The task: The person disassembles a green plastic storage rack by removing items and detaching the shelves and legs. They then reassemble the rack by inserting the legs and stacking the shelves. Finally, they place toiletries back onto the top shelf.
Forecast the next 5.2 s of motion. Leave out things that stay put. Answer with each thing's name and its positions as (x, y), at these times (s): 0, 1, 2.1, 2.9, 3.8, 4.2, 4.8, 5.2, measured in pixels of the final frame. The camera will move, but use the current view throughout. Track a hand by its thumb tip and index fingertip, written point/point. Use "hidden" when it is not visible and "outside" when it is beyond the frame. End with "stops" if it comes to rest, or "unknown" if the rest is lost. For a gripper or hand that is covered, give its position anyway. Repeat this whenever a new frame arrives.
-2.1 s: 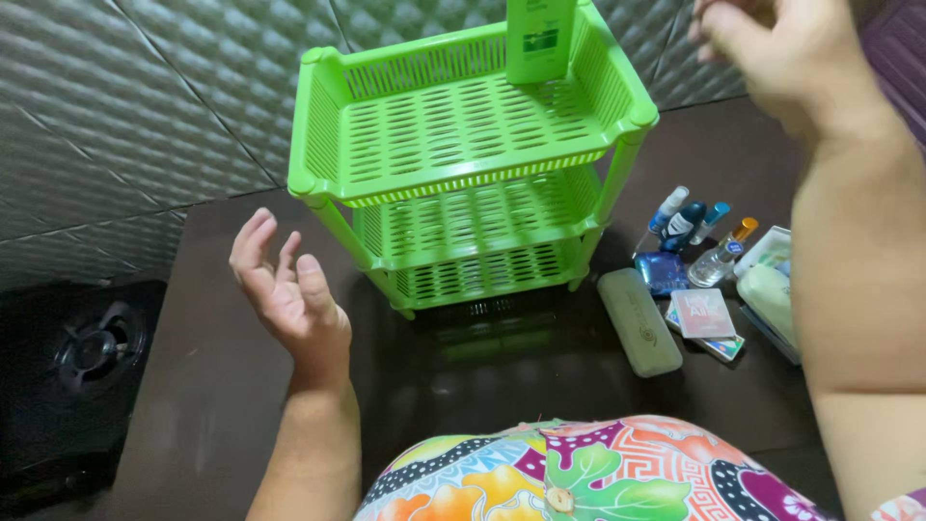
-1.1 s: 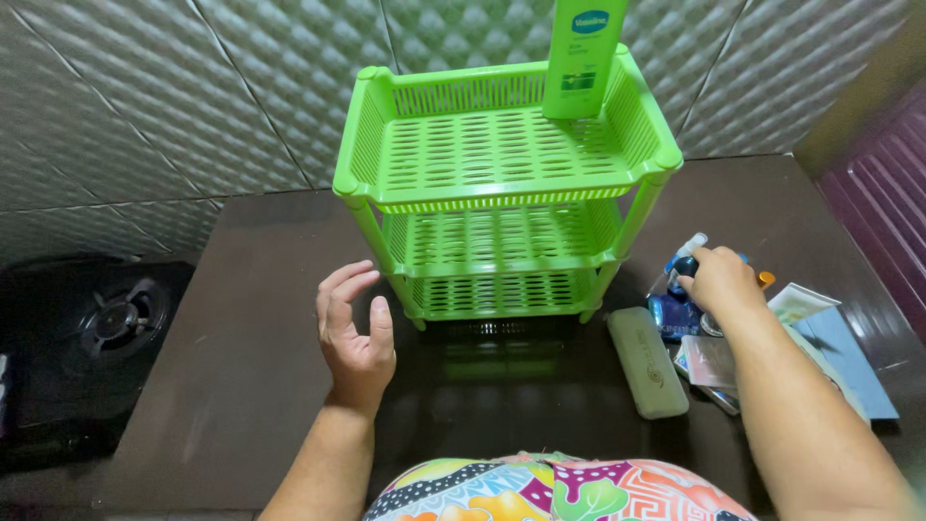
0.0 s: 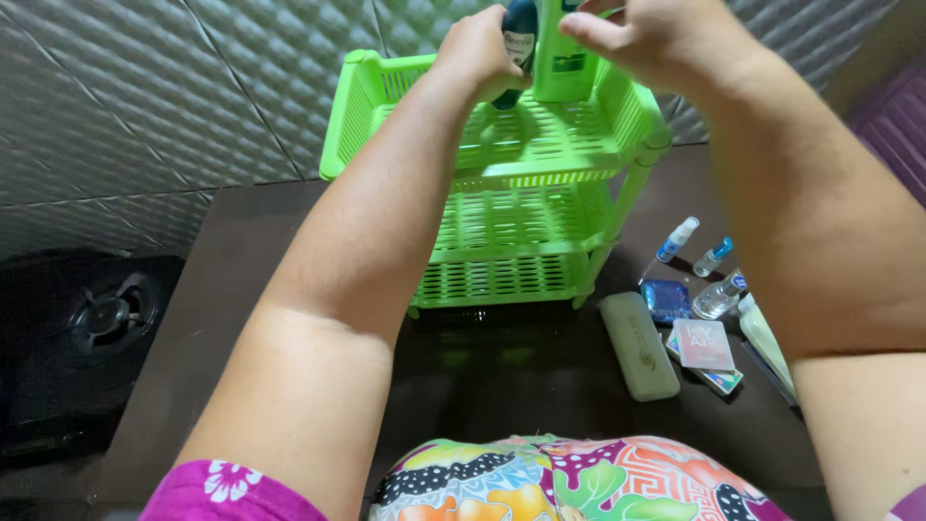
clear glass perfume bottle with silver cap: (719, 297) (702, 298) (588, 85) (585, 110) stops
small spray bottle with white cap: (676, 240) (676, 240) (676, 240) (676, 240) (676, 240) (664, 249) (567, 56) (542, 88)
left hand: (528, 84)/(511, 34) (496, 111)/(475, 71) (464, 176)/(463, 158) (324, 153)/(345, 164) (389, 253)/(347, 217) (463, 285)/(464, 260) (480, 284)/(483, 252) (480, 288)/(484, 253)
right hand: (568, 33)/(580, 7) (703, 295)/(715, 273) (592, 48)/(599, 16) (631, 112)/(635, 107) (699, 211)/(712, 188) (674, 231)/(677, 218) (598, 7)/outside (548, 40)/(543, 27)

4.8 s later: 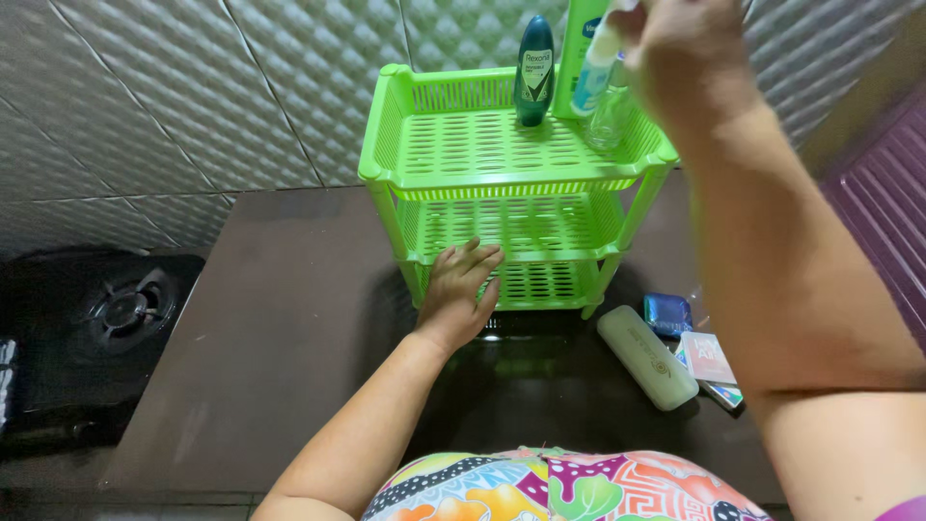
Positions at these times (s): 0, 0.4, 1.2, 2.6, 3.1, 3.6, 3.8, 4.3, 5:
small spray bottle with white cap: (596, 65) (565, 99) (575, 96) stops
slim perfume vial with blue cap: (724, 264) (724, 264) (724, 264) (742, 76) (601, 127) stops
slim perfume vial with orange cap: (748, 282) (748, 282) (748, 282) (748, 282) (748, 282) (748, 282) (748, 282) (748, 282) (735, 296)
right hand: (620, 29)/(618, 13) (571, 58)/(567, 47) (780, 74)/(794, 46) (777, 79)/(794, 43) (602, 114)/(614, 85) (591, 120)/(604, 82) (641, 95)/(673, 55) (757, 262)/(792, 238) (732, 295)/(756, 276)

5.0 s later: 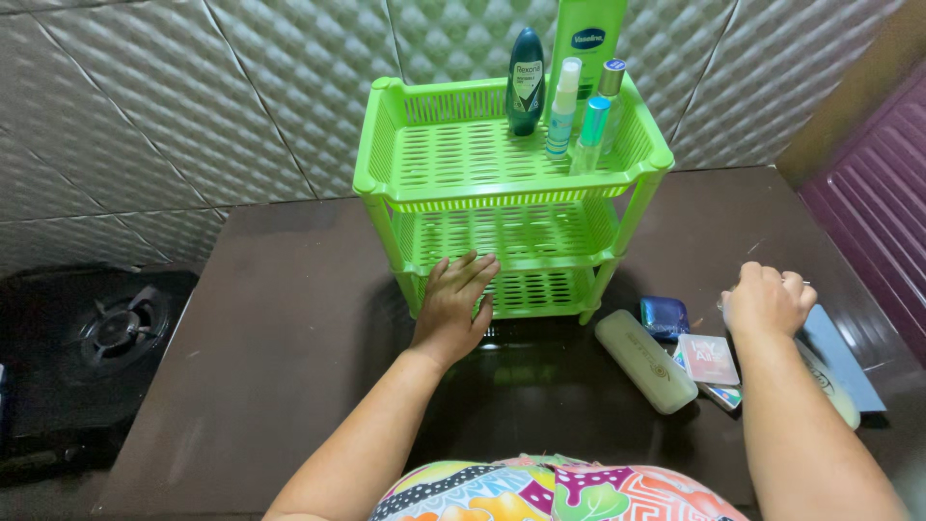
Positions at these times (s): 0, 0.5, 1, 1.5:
slim perfume vial with orange cap: (728, 301) (717, 292) (821, 108) (524, 118)
right hand: (725, 297)/(748, 278) (727, 284)/(734, 277) (869, 134)/(896, 93) (531, 97)/(525, 63)

